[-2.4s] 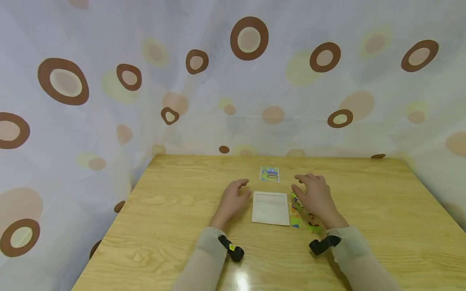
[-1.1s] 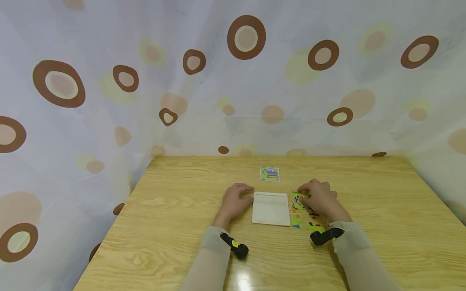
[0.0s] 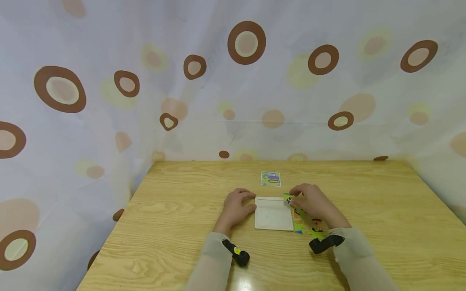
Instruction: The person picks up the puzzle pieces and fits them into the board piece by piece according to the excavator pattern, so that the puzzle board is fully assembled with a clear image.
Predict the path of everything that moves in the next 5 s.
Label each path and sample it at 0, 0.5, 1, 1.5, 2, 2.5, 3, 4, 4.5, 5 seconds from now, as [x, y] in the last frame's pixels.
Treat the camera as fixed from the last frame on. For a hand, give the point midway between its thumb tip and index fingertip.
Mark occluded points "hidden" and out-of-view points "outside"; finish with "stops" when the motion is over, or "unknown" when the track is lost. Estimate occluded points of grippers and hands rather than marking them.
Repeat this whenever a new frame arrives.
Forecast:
green corner puzzle piece with black circle: [288, 200] [276, 205] [268, 204] [262, 205] stops
right hand: [293, 195] [282, 199] [274, 201] [268, 201] [268, 200] [266, 201] [267, 200] [293, 194] [302, 192] [311, 193]

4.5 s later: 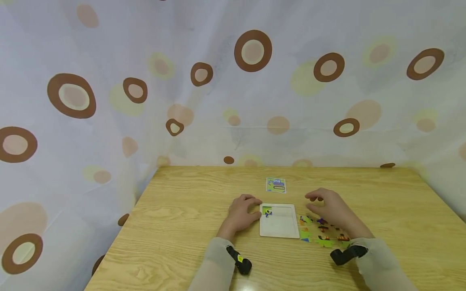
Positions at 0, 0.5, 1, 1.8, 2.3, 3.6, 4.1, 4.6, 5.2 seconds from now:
green and blue cab puzzle piece: [318, 210] [318, 210] [318, 210] [317, 210] [317, 210] [305, 206] [291, 207] [283, 210] [278, 211]
right hand: [308, 199] [317, 200] [320, 205] [321, 207] [320, 208] [307, 204] [296, 207] [288, 209] [284, 209]

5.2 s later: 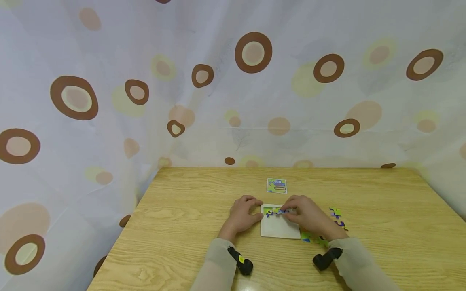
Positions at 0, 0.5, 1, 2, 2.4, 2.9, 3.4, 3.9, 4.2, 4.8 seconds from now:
right hand: [285, 210] [283, 210] [282, 209] [282, 210] [283, 209] [290, 208] [308, 203] [324, 202] [329, 204] [335, 210]

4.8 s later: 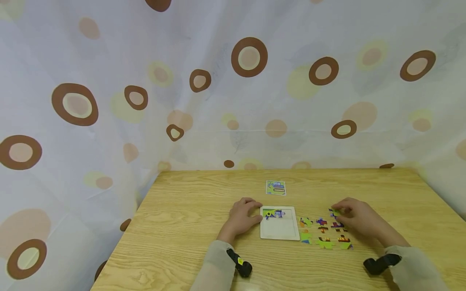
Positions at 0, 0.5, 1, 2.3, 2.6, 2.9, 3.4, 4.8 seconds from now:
green and purple corner puzzle piece: [334, 213] [334, 213] [334, 213] [310, 212] [302, 213] [296, 213] [288, 214] [286, 213]
right hand: [334, 211] [335, 211] [334, 211] [313, 209] [305, 210] [299, 212] [292, 213] [289, 212]

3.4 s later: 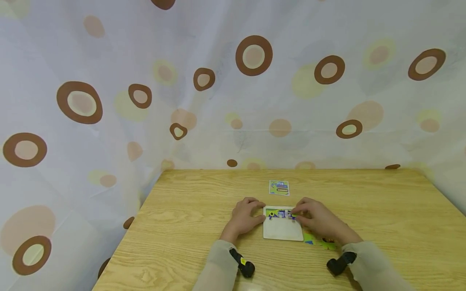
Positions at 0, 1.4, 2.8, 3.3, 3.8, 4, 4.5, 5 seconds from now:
right hand: [296, 213] [293, 212] [303, 214] [309, 218] [311, 219] [311, 220] [311, 220] [307, 217]

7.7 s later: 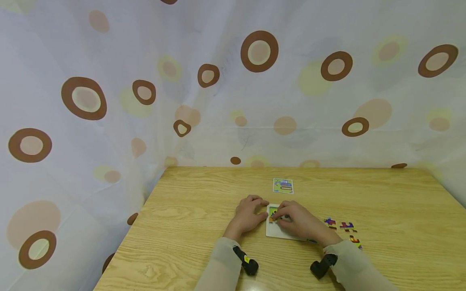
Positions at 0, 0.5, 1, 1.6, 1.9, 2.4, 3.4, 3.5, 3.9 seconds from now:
right hand: [278, 217] [278, 219] [278, 219] [280, 219] [285, 217] [299, 215] [327, 218] stops

